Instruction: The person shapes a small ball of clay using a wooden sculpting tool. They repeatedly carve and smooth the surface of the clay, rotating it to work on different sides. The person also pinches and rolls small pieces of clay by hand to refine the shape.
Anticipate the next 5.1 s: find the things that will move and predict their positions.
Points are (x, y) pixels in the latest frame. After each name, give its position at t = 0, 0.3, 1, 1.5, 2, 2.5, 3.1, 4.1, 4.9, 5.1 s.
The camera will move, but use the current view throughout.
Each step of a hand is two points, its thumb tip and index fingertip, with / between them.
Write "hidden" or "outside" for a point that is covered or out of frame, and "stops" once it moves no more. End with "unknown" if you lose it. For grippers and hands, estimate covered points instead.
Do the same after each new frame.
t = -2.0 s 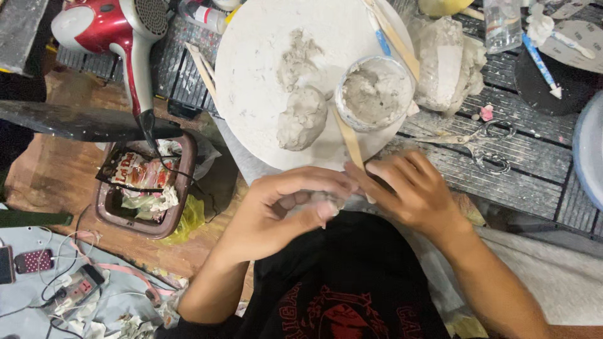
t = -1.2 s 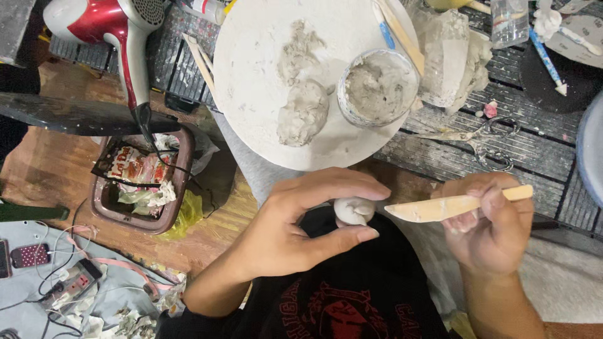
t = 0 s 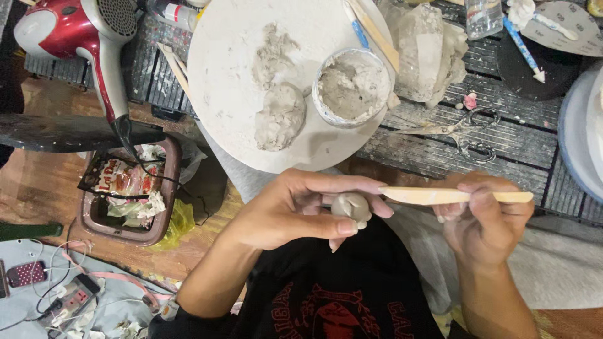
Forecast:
small grey clay ball figure: (351, 209) (354, 217) (364, 245) (368, 253) stops
wooden sculpting knife: (455, 196) (496, 243) (507, 286) (508, 281) (514, 277) (511, 279) (508, 278) (522, 273) (506, 299) (513, 302)
left hand: (353, 226)/(382, 183) (366, 249)/(373, 205) (368, 272)/(391, 224) (369, 284)/(398, 240) (371, 287)/(398, 246) (368, 287)/(395, 248) (365, 285)/(395, 246) (375, 286)/(397, 248) (377, 274)/(393, 251) (372, 274)/(391, 250)
right hand: (487, 198)/(468, 198) (520, 250)/(507, 234) (555, 295)/(522, 282) (550, 298)/(528, 296) (544, 282)/(537, 292) (524, 274)/(503, 260) (521, 259)/(505, 259) (550, 277)/(540, 278) (546, 312)/(531, 298) (547, 330)/(544, 319)

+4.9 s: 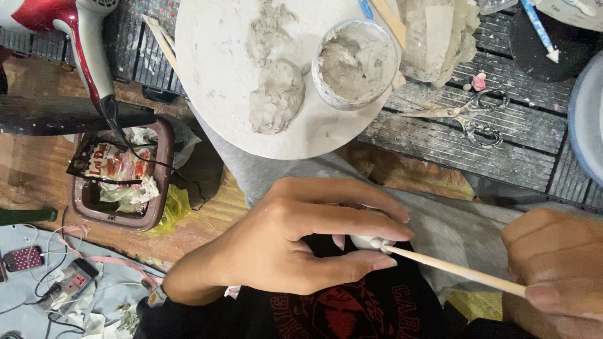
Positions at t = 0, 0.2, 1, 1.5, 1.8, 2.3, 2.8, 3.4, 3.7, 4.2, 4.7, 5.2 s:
small grey clay ball figure: (370, 241) (370, 242) (377, 243) (379, 253) (379, 252) (378, 225) (404, 114) (406, 156) (407, 164) (409, 177) (405, 182) (409, 198)
wooden sculpting knife: (509, 286) (514, 289) (515, 302) (495, 318) (495, 319) (521, 274) (578, 144) (557, 147) (557, 152) (556, 169) (553, 191) (556, 190)
left hand: (379, 263)/(396, 240) (374, 264)/(395, 238) (379, 268)/(396, 242) (382, 275)/(397, 256) (379, 275)/(397, 253) (389, 244)/(400, 220) (407, 149)/(417, 87) (413, 188)/(424, 142) (414, 194)/(422, 154) (414, 206)/(426, 169) (413, 213)/(423, 178) (404, 233)/(428, 183)
right hand: (549, 300)/(535, 286) (548, 317)/(546, 306) (536, 316)/(546, 310) (520, 321)/(523, 312) (518, 317)/(520, 308) (536, 282)/(526, 272) (596, 141)/(558, 139) (600, 133)/(567, 141) (590, 135)/(557, 148) (600, 146)/(560, 160) (593, 178)/(564, 183) outside/(565, 179)

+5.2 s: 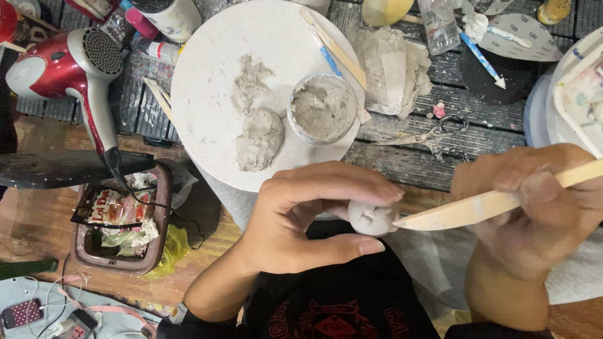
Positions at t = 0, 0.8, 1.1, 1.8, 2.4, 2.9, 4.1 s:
small grey clay ball figure: (372, 216) (364, 201) (368, 201) (369, 212) (367, 206) (367, 207) (367, 197)
wooden sculpting knife: (504, 199) (496, 201) (459, 209) (449, 206) (457, 211) (455, 216) (496, 217)
left hand: (372, 247)/(384, 201) (355, 216)/(382, 169) (352, 212)/(381, 171) (359, 221)/(366, 149) (352, 216)/(365, 154) (353, 220)/(368, 152) (359, 236)/(362, 219)
right hand: (539, 180)/(510, 189) (545, 233)/(517, 208) (453, 248)/(444, 214) (458, 253)/(424, 209) (464, 261)/(437, 214) (465, 267)/(441, 221) (548, 219)/(504, 217)

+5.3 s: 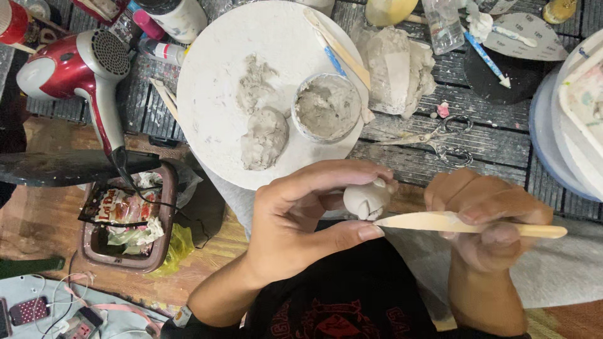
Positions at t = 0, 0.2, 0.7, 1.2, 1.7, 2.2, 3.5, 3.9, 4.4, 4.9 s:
small grey clay ball figure: (367, 199) (368, 203) (369, 203) (368, 200) (376, 213) (376, 212) (366, 186) (271, 141) (263, 144) (290, 136)
wooden sculpting knife: (470, 224) (470, 223) (471, 219) (480, 213) (518, 214) (497, 185) (501, 159) (406, 106) (375, 97) (468, 119)
left hand: (372, 233)/(369, 184) (370, 237)/(372, 188) (370, 237)/(374, 186) (364, 232)/(371, 188) (369, 240)/(383, 198) (373, 230)/(394, 192) (365, 201)/(380, 170) (275, 159)/(271, 124) (269, 160)/(263, 126) (303, 155)/(302, 112)
right hand: (506, 236)/(469, 219) (507, 231)/(463, 216) (513, 226)/(467, 214) (526, 223)/(479, 211) (568, 223)/(509, 218) (508, 172)/(477, 184) (509, 150)/(478, 153) (378, 108)/(382, 95) (348, 98)/(355, 88) (466, 116)/(452, 110)

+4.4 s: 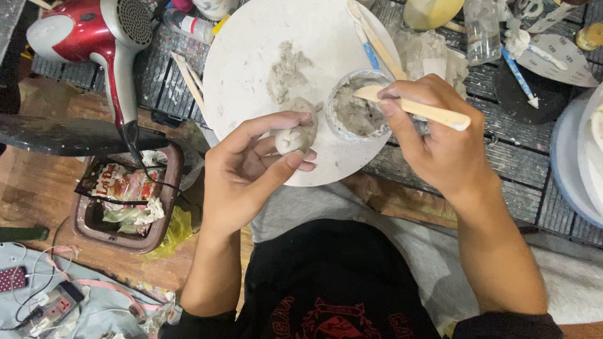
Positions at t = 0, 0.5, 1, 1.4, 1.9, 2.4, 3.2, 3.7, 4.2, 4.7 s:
small grey clay ball figure: (293, 141) (327, 137) (369, 174) (367, 176) (370, 178) (370, 181) (373, 183) (375, 186) (377, 193) (377, 195)
wooden sculpting knife: (412, 106) (508, 141) (509, 175) (506, 163) (507, 167) (510, 188) (508, 213) (516, 206) (514, 194) (518, 200)
left hand: (296, 158)/(296, 122) (336, 157)/(346, 115) (375, 194)/(392, 154) (374, 195)/(390, 157) (374, 199)/(389, 159) (375, 201)/(394, 160) (377, 207)/(394, 166) (378, 209)/(393, 174) (376, 216)/(395, 180) (372, 222)/(388, 179)
right hand: (384, 103)/(393, 94) (508, 138)/(491, 130) (518, 168)/(482, 169) (527, 156)/(487, 164) (515, 166)/(481, 168) (508, 184)/(481, 169) (510, 232)/(477, 192) (534, 211)/(493, 194) (538, 188)/(498, 183) (553, 192)/(498, 188)

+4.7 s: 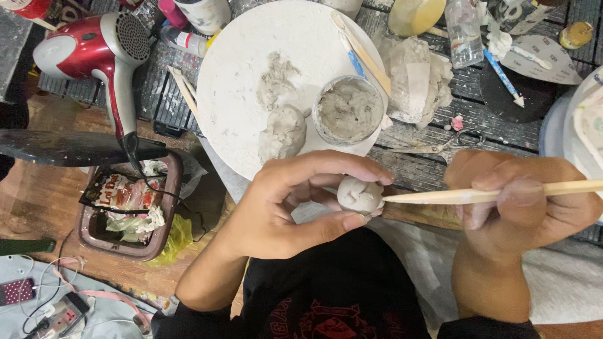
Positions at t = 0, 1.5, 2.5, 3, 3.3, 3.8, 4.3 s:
small grey clay ball figure: (360, 194) (361, 188) (359, 191) (358, 191) (357, 191) (356, 184) (299, 151)
wooden sculpting knife: (496, 194) (494, 201) (496, 208) (491, 226) (488, 237) (491, 225) (451, 167)
left hand: (357, 220)/(369, 178) (374, 212)/(368, 167) (371, 212)/(365, 170) (374, 212)/(365, 170) (372, 210)/(363, 168) (370, 208)/(360, 162) (310, 176)/(294, 130)
right hand: (525, 185)/(478, 184) (508, 198)/(475, 193) (519, 206)/(494, 193) (483, 224)/(474, 201) (462, 235)/(470, 212) (490, 222)/(474, 197) (457, 159)/(437, 172)

